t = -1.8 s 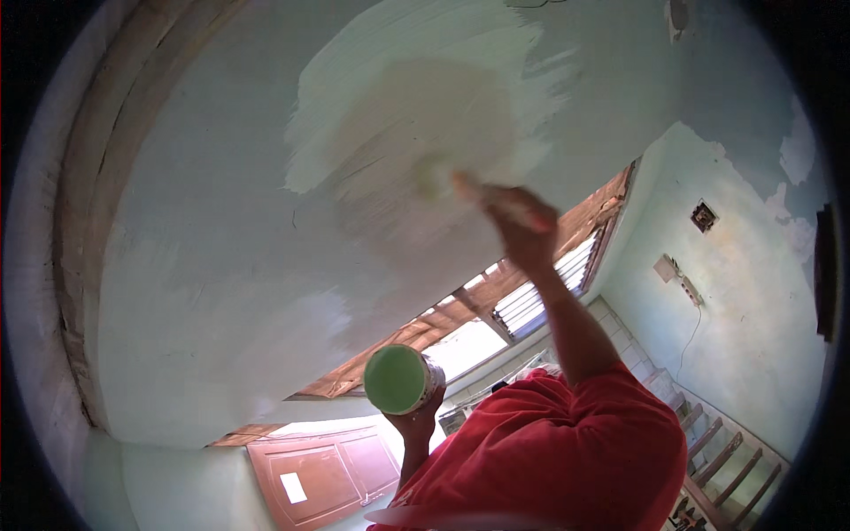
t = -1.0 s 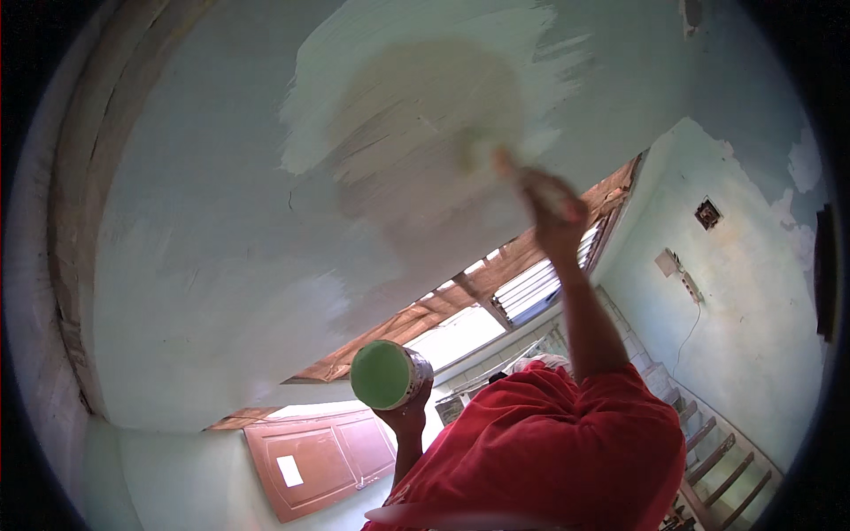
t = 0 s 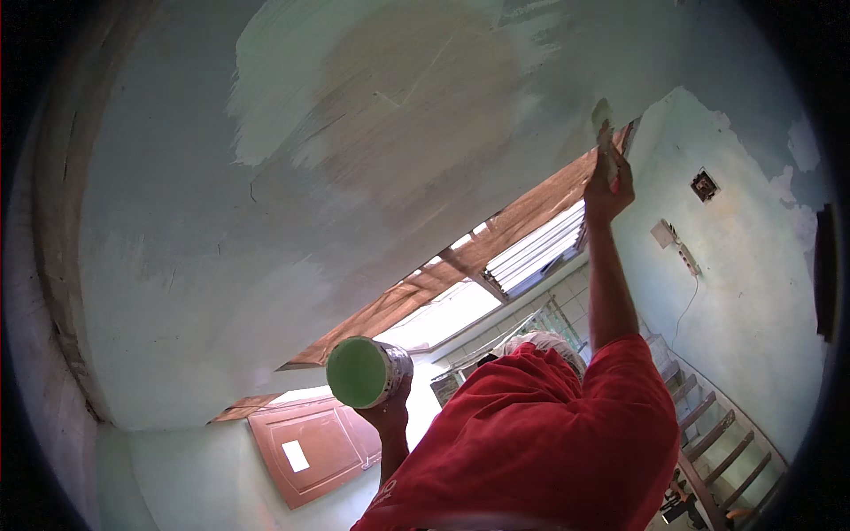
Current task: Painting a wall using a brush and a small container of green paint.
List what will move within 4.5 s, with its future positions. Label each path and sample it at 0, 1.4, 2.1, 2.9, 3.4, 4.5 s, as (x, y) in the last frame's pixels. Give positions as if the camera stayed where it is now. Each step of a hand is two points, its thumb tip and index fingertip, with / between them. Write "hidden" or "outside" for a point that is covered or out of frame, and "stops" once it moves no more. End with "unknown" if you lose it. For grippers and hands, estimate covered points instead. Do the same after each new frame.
small green paint container: (367, 372) (353, 370) (362, 374) (351, 375) (355, 378) (347, 372)
paintbrush with red-tipped handle: (606, 138) (450, 249) (593, 178) (394, 293) (618, 151) (484, 189)
left hand: (408, 376)/(353, 363) (395, 368)/(341, 364) (405, 378)/(353, 365) (392, 377)/(340, 371) (396, 383)/(343, 372) (389, 374)/(337, 365)
right hand: (599, 154)/(605, 150) (458, 255)/(456, 252) (625, 200)/(606, 191) (413, 304)/(400, 290) (612, 166)/(609, 153) (464, 211)/(482, 182)

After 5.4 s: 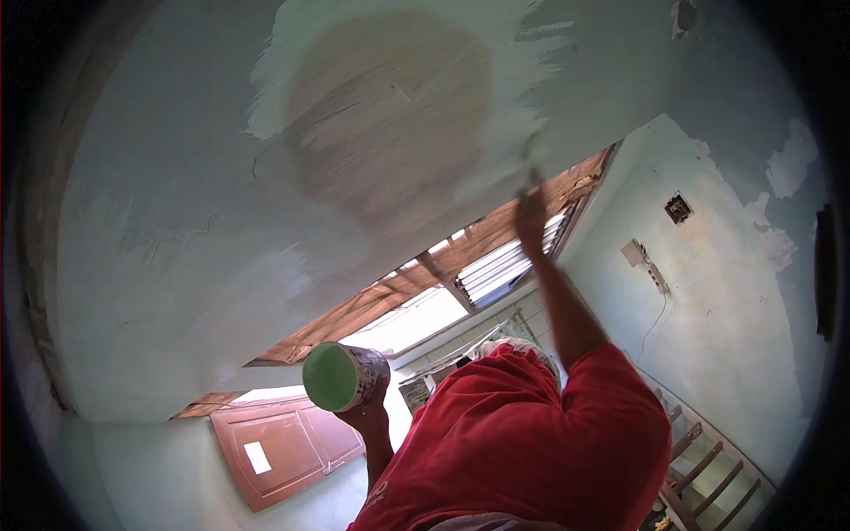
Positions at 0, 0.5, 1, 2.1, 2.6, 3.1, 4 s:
paintbrush with red-tipped handle: (535, 175) (496, 212) (441, 228) (352, 278) (616, 177) (652, 91) outside
left hand: (384, 378)/(335, 369) (383, 385)/(326, 377) (381, 380)/(328, 375) (373, 378)/(316, 371) (375, 386)/(320, 376) (381, 372)/(327, 357) (389, 371)/(330, 355)
right hand: (510, 202)/(520, 183) (514, 222)/(504, 215) (434, 256)/(440, 240) (381, 293)/(376, 274) (596, 184)/(608, 174) (660, 106)/(668, 106) outside

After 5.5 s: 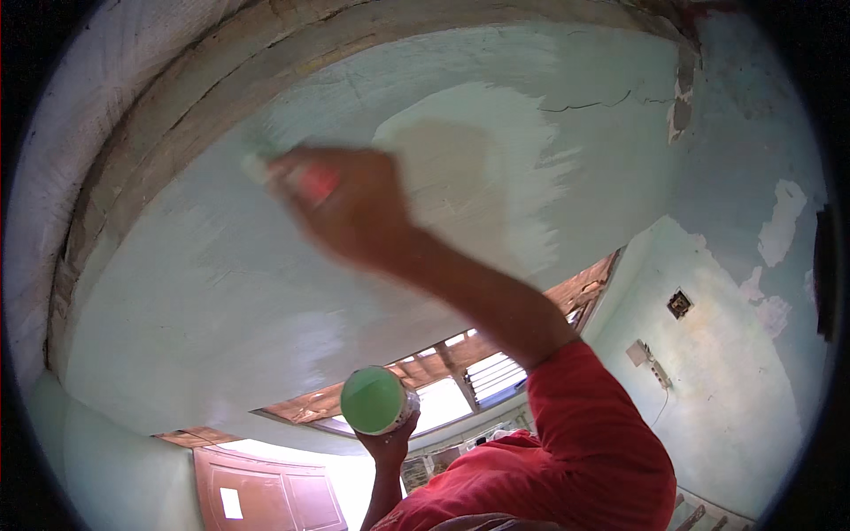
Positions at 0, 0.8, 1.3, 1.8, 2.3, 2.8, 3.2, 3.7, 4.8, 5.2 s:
small green paint container: (377, 401) (373, 416) (355, 435) (377, 432) (382, 416) (362, 446) (368, 432) (346, 445) (383, 427) (394, 439)
paintbrush with red-tipped handle: (282, 173) (280, 223) (523, 115) (476, 136) (302, 283) (598, 163) (341, 280) (471, 230) (396, 356) (411, 402)
left hand: (416, 415)/(373, 395) (414, 428)/(357, 411) (394, 443)/(342, 434) (416, 443)/(360, 428) (422, 426)/(371, 412) (404, 451)/(351, 439) (406, 439)/(349, 428) (387, 449)/(332, 438) (419, 437)/(363, 421) (425, 445)/(364, 436)
right hand: (289, 185)/(287, 172) (302, 231)/(293, 215) (518, 126)/(521, 115) (489, 155)/(488, 138) (323, 304)/(311, 295) (584, 176)/(589, 169) (357, 296)/(353, 286) (470, 253)/(472, 243) (411, 370)/(412, 348) (437, 413)/(433, 387)

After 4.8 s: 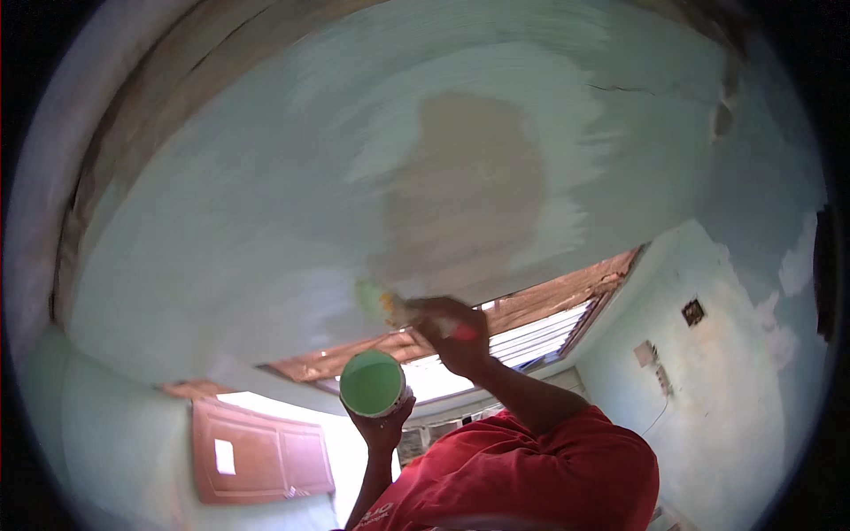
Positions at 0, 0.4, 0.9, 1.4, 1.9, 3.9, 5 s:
small green paint container: (375, 385) (385, 399) (386, 399) (384, 393) (391, 393) (393, 384) (381, 407)
paintbrush with red-tipped handle: (398, 311) (409, 361) (401, 393) (404, 388) (421, 358) (404, 320) (521, 38)
left hand: (410, 400)/(355, 377) (415, 409)/(354, 393) (402, 404)/(344, 398) (401, 399)/(343, 393) (416, 403)/(352, 393) (424, 399)/(363, 382) (417, 422)/(362, 404)
right hand: (413, 328)/(416, 304) (434, 376)/(434, 347) (414, 406)/(401, 387) (419, 399)/(407, 383) (432, 333)/(441, 335) (436, 294)/(404, 308) (520, 44)/(523, 28)

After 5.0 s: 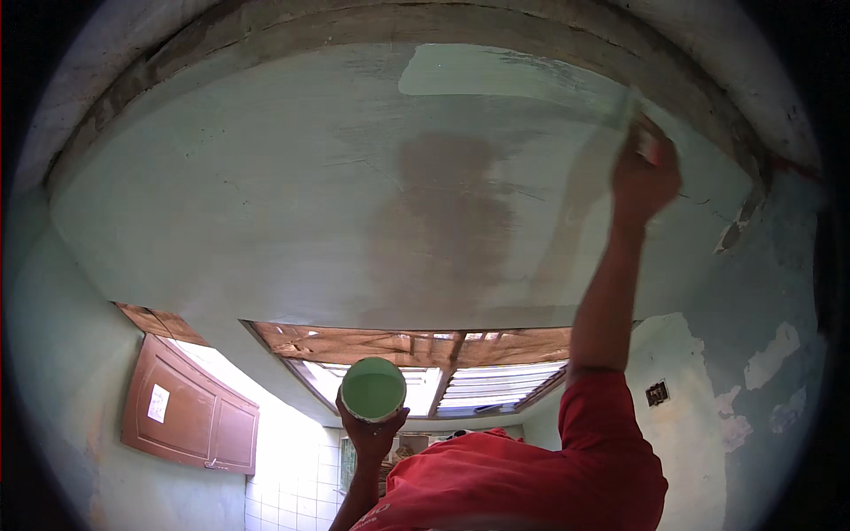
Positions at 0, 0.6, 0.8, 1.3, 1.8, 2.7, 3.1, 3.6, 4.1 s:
small green paint container: (373, 390) (367, 396) (355, 398) (377, 388) (360, 392) (348, 398) (355, 395) (353, 404) (346, 410)
paintbrush with red-tipped handle: (637, 122) (542, 89) (671, 147) (320, 156) (627, 169) (562, 187) (370, 180) (471, 192) (533, 200)
left hand: (407, 414)/(353, 383) (402, 415)/(350, 388) (390, 418)/(339, 392) (412, 409)/(356, 379) (394, 414)/(340, 385) (382, 418)/(330, 395) (395, 417)/(337, 387) (389, 422)/(335, 399) (387, 426)/(328, 402)
right hand: (634, 126)/(642, 116) (544, 93)/(552, 85) (670, 145)/(673, 138) (319, 177)/(316, 160) (622, 180)/(625, 174) (554, 192)/(559, 186) (370, 201)/(365, 182) (466, 204)/(467, 192) (536, 216)/(539, 207)

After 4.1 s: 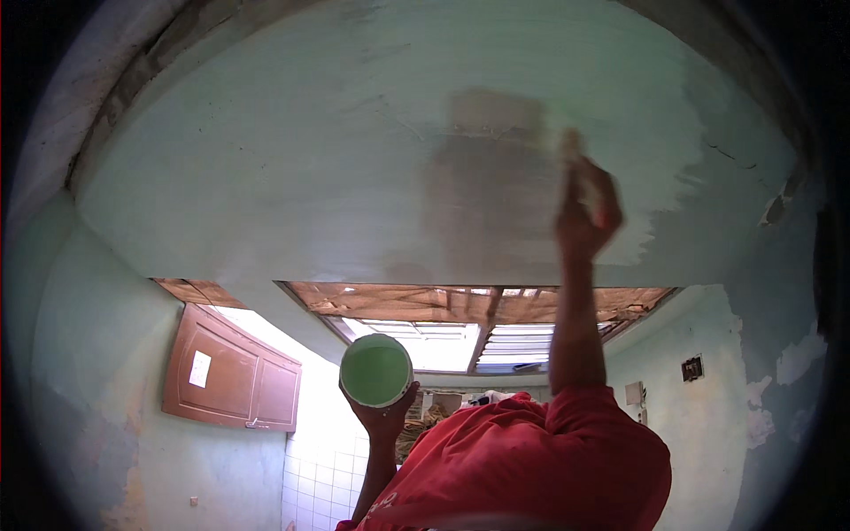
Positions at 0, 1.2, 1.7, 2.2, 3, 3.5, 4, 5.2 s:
small green paint container: (376, 372) (367, 364) (363, 368) (364, 363) (360, 364) (360, 365) (361, 368) (350, 357)
paintbrush with red-tipped handle: (571, 151) (448, 194) (620, 219) (387, 226) (395, 235) (559, 240) (529, 244) (487, 257)
left hand: (416, 389)/(358, 364) (410, 382)/(350, 355) (403, 387)/(343, 361) (406, 380)/(347, 352) (401, 382)/(347, 353) (401, 382)/(351, 352) (404, 383)/(354, 355) (393, 375)/(346, 345)
right hand: (575, 169)/(579, 160) (436, 225)/(433, 203) (609, 229)/(616, 220) (396, 250)/(387, 234) (398, 256)/(391, 245) (540, 256)/(551, 247) (528, 261)/(533, 250) (471, 282)/(477, 268)

